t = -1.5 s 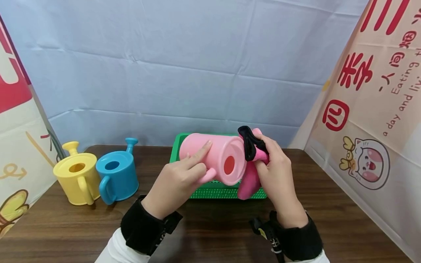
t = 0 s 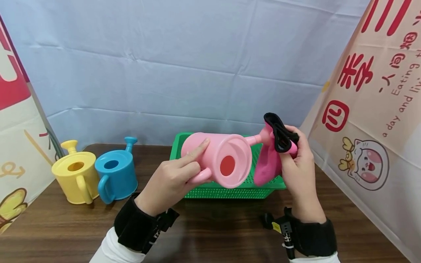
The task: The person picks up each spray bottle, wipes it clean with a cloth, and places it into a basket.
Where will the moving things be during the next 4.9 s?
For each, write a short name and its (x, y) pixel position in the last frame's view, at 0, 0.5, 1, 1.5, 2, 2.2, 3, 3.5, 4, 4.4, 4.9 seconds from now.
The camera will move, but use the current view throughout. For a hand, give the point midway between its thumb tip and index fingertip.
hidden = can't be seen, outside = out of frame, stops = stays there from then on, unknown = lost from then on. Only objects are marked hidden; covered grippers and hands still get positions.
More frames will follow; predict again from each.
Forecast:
pink watering can: (220, 157) (222, 158) (219, 156) (213, 151) (209, 134) (206, 129) (228, 153) (220, 153) (211, 134) (219, 148) (234, 158)
pink cloth with black trim: (274, 148) (273, 154) (274, 149) (274, 150) (274, 149) (259, 149) (254, 151) (245, 152) (230, 155) (245, 153) (258, 143)
left hand: (207, 182) (205, 182) (205, 172) (205, 158) (200, 158) (198, 159) (216, 175) (212, 171) (207, 166) (214, 173) (221, 178)
right hand: (284, 133) (287, 135) (291, 136) (289, 143) (287, 138) (266, 143) (256, 143) (248, 148) (230, 157) (248, 149) (260, 137)

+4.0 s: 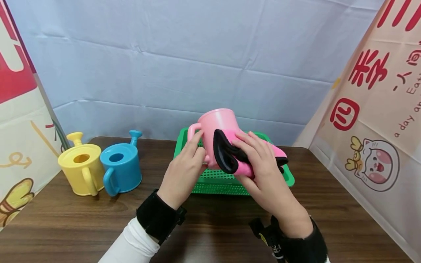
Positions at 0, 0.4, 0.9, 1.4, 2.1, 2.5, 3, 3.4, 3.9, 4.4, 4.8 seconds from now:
pink watering can: (217, 130) (226, 145) (240, 155) (221, 132) (239, 175) (233, 132) (226, 153) (236, 172) (235, 160) (222, 136) (246, 173)
pink cloth with black trim: (237, 153) (252, 151) (266, 141) (239, 159) (253, 150) (246, 157) (252, 155) (254, 152) (256, 147) (247, 161) (261, 147)
left hand: (212, 162) (220, 170) (226, 175) (213, 165) (229, 179) (225, 165) (224, 178) (229, 183) (223, 181) (215, 173) (231, 189)
right hand: (237, 155) (256, 147) (268, 135) (241, 161) (249, 151) (237, 165) (254, 155) (258, 150) (256, 146) (248, 160) (262, 145)

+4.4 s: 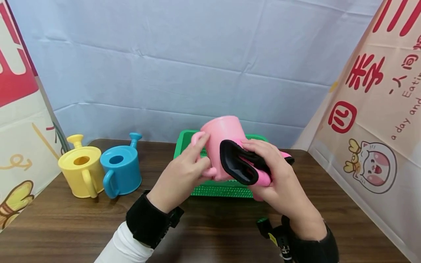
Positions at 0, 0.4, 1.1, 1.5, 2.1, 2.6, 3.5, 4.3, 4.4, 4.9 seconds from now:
pink watering can: (222, 137) (245, 174) (215, 137) (214, 126) (214, 140) (231, 146) (227, 143) (211, 138) (217, 140) (220, 140)
pink cloth with black trim: (246, 162) (260, 149) (247, 157) (235, 156) (242, 149) (263, 144) (255, 142) (234, 151) (246, 150) (250, 148)
left hand: (214, 175) (230, 190) (215, 170) (212, 154) (209, 156) (213, 159) (211, 158) (208, 157) (210, 158) (213, 159)
right hand: (247, 161) (260, 147) (248, 160) (238, 157) (246, 149) (267, 138) (260, 136) (242, 151) (250, 147) (258, 146)

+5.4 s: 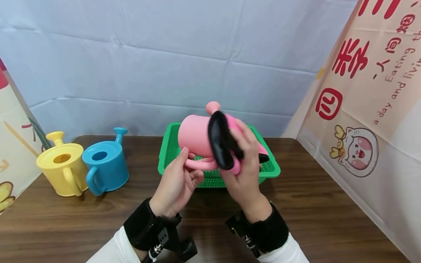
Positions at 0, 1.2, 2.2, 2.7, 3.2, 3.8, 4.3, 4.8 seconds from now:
pink watering can: (197, 135) (250, 125) (257, 152) (255, 155) (244, 151) stops
pink cloth with black trim: (227, 142) (275, 140) (298, 133) (285, 135) (256, 142) (250, 145) (246, 148) (219, 152)
blue watering can: (106, 164) (106, 164) (106, 164) (106, 164) (106, 164) (109, 167) (122, 146) (188, 139)
left hand: (196, 152) (235, 144) (244, 165) (238, 170) (167, 155) (104, 182) (113, 157) (170, 152)
right hand: (232, 140) (285, 121) (315, 117) (298, 118) (266, 125) (259, 129) (253, 131) (224, 149)

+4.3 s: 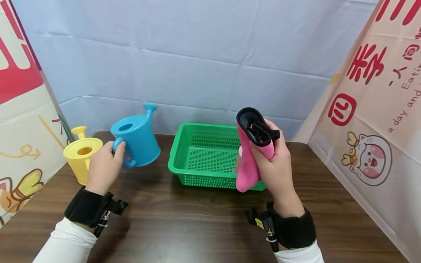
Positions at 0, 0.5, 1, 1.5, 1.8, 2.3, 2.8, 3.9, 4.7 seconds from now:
pink cloth with black trim: (253, 147) (226, 149) (216, 156) (220, 156) (218, 161) (215, 164) (220, 160) (216, 159) (220, 161)
blue watering can: (137, 140) (197, 135) (198, 133) (201, 133) (197, 131) (190, 127) (200, 131) (192, 127) (203, 138)
left hand: (128, 149) (181, 146) (193, 161) (197, 161) (191, 151) (179, 144) (193, 154) (181, 144) (199, 165)
right hand: (260, 131) (232, 145) (208, 160) (205, 161) (199, 170) (198, 177) (207, 162) (203, 169) (214, 159)

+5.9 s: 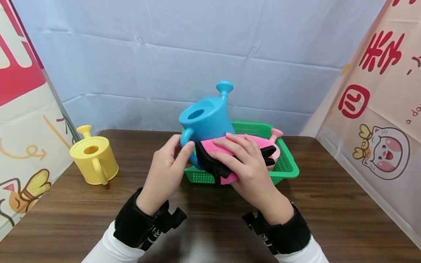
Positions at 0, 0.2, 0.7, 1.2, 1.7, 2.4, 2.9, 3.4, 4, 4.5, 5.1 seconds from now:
pink cloth with black trim: (229, 157) (231, 153) (228, 154) (230, 153) (235, 150) (230, 152) (223, 154) (233, 152) (233, 150) (227, 150) (225, 144)
blue watering can: (207, 124) (213, 129) (207, 119) (205, 116) (216, 125) (213, 122) (198, 109) (214, 119) (216, 124) (210, 118) (207, 120)
left hand: (198, 145) (208, 154) (195, 142) (196, 142) (217, 155) (209, 149) (187, 135) (211, 153) (217, 157) (206, 146) (206, 148)
right hand: (218, 161) (225, 153) (219, 156) (222, 152) (234, 144) (222, 150) (218, 153) (228, 147) (230, 144) (216, 155) (231, 141)

